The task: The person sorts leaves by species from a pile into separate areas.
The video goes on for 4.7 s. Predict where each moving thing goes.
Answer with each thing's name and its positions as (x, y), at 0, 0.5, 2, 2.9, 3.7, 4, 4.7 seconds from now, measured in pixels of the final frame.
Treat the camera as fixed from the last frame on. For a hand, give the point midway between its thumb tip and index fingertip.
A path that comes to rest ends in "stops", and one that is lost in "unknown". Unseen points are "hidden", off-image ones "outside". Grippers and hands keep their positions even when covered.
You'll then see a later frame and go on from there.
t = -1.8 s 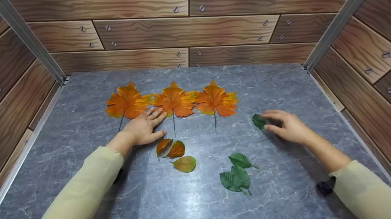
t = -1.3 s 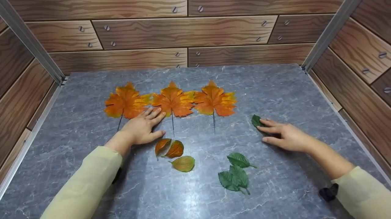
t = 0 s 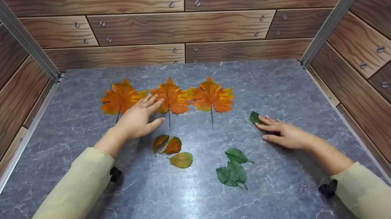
small green leaf: (236, 156) (236, 156) (237, 155) (240, 125) (243, 119) stops
left hand: (172, 113) (215, 134) (238, 156) (243, 123) (248, 119) (248, 120) (245, 123)

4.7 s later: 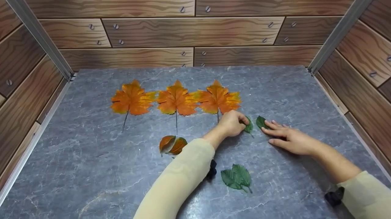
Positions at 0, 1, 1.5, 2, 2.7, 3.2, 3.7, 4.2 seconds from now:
broad green leaf: (230, 179) (230, 179) (230, 179) (230, 179) (230, 179) (231, 180) (232, 180) (229, 145)
left hand: (251, 127) (252, 126) (250, 124) (240, 148) (232, 177) (228, 178) (227, 176) (232, 143)

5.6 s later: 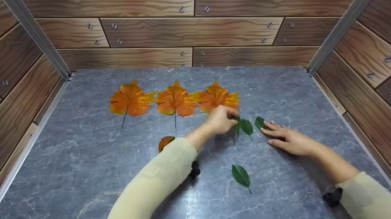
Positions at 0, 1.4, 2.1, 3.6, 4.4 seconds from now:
left hand: (242, 121) (244, 128) (241, 126) (244, 175) (240, 172)

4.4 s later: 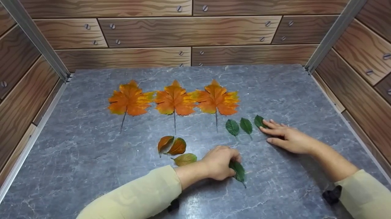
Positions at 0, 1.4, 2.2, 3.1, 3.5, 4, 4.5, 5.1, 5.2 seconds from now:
long green leaf: (238, 171) (220, 126) (212, 126) (221, 128) stops
left hand: (240, 171) (226, 126) (218, 125) (226, 129) (225, 129) (223, 126) (215, 123) (193, 121) (187, 123)

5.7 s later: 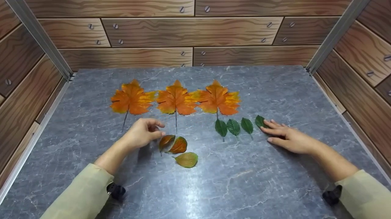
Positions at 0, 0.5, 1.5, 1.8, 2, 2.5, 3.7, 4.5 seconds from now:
small orange-brown leaf: (167, 143) (168, 143) (157, 138) (146, 140) (140, 141) (135, 139) stops
left hand: (172, 133) (172, 140) (164, 139) (154, 142) (149, 142) (143, 143) stops

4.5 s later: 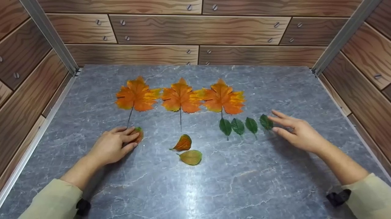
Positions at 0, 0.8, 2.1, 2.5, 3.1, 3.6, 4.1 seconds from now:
small orange leaf with yellow-green back: (191, 158) (191, 158) (190, 159) (190, 160) (191, 135) (175, 129) (160, 126)
right hand: (273, 126) (216, 124) (203, 159) (204, 157) (197, 135) (182, 125) (169, 125)

